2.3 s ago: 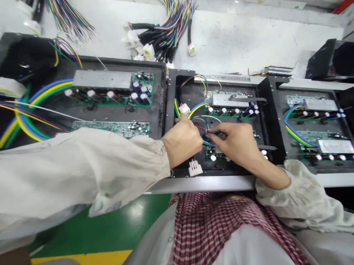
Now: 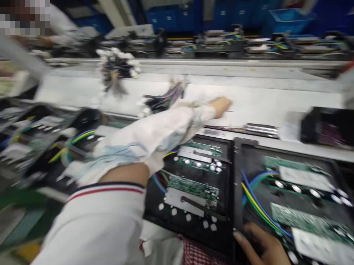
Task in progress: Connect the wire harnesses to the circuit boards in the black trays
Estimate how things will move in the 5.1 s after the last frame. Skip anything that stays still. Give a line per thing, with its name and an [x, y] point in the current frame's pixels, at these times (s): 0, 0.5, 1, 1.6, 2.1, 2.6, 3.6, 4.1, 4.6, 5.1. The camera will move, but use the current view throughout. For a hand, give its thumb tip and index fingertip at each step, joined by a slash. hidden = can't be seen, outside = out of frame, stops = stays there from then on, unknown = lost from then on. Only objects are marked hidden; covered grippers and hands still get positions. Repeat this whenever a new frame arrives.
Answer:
black tray with two circuit boards: [293, 206] [270, 199] [252, 192] [204, 181] stops
dark metal tweezers: hidden hidden hidden [222, 154] [222, 144] stops

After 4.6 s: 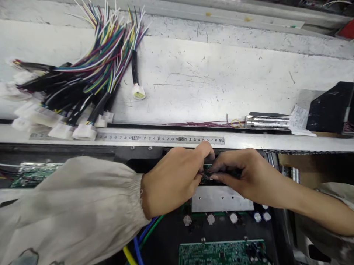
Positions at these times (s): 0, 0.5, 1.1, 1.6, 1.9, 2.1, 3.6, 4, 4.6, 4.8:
dark metal tweezers: [227, 172] [226, 171] [239, 199] [242, 256] [242, 261] [243, 262] outside outside outside outside
left hand: [196, 170]/[208, 164] [194, 170]/[205, 166] [174, 222]/[178, 229] [215, 261]/[219, 264] [213, 259]/[217, 258] [213, 262]/[218, 261] unknown
right hand: [214, 176]/[207, 177] [217, 175]/[209, 178] [219, 203]/[214, 203] [229, 260]/[224, 264] [227, 260]/[222, 263] [228, 262]/[225, 264] outside outside outside outside/[218, 263]

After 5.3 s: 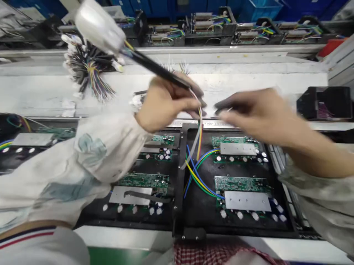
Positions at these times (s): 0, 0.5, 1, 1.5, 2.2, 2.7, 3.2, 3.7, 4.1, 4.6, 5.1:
wire harness with white connector: [158, 70] [181, 111] [181, 118] [184, 119] [184, 119] [184, 119] [184, 118] [189, 121] [189, 121] [194, 121] [193, 121]
dark metal tweezers: [230, 109] [226, 152] [238, 127] [239, 129] [239, 130] [238, 130] [218, 147] [226, 138] stops
left hand: [199, 96]/[195, 86] [209, 121]/[204, 118] [200, 123]/[191, 121] [205, 123]/[193, 122] [205, 123]/[194, 122] [203, 124]/[194, 122] [203, 122]/[195, 121] [204, 125]/[199, 125] stops
right hand: [223, 116]/[222, 113] [211, 138]/[222, 154] [228, 130]/[229, 131] [227, 131]/[230, 131] [226, 131]/[231, 132] [225, 131]/[230, 133] [214, 148]/[216, 148] [215, 137]/[217, 138] stops

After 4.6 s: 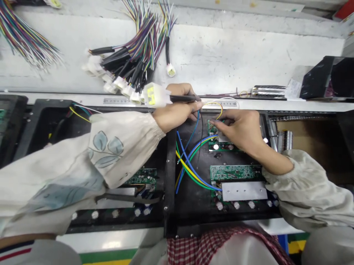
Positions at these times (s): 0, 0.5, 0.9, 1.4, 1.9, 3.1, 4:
dark metal tweezers: [226, 122] [224, 123] [223, 123] [224, 122] [224, 123] [223, 122] [218, 138]
right hand: [212, 120]/[213, 121] [210, 122]/[212, 123] [213, 122]/[212, 122] [212, 122]/[218, 123] [211, 121]/[211, 120] [212, 119]/[212, 119] [208, 136]/[210, 134]

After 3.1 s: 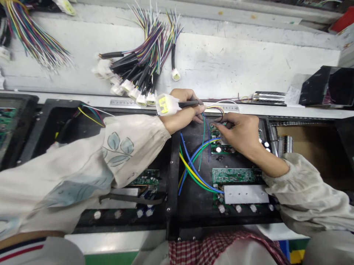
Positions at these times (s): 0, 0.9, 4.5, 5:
wire harness with white connector: [190, 104] [189, 102] [193, 113] [193, 113]
dark metal tweezers: [226, 125] [221, 141] outside [237, 184]
right hand: [215, 123]/[215, 123] [211, 139]/[213, 136] outside [225, 182]/[224, 180]

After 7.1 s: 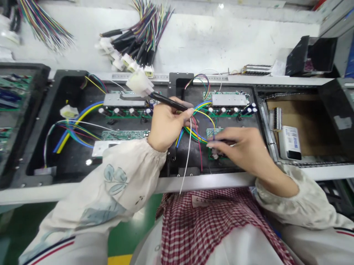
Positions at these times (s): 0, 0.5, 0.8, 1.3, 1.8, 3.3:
wire harness with white connector: [170, 102] [173, 103] [173, 103] [174, 101] [174, 102] [185, 136]
dark metal tweezers: [226, 142] [221, 131] [220, 131] [222, 132] [222, 132] [252, 128]
left hand: [197, 109]/[192, 108] [199, 112]/[192, 110] [198, 112]/[192, 110] [197, 112]/[193, 110] [196, 112]/[193, 110] [188, 126]/[189, 135]
right hand: [208, 142]/[209, 142] [208, 130]/[208, 130] [207, 129]/[208, 129] [209, 131]/[209, 130] [211, 130]/[211, 130] [236, 132]/[234, 131]

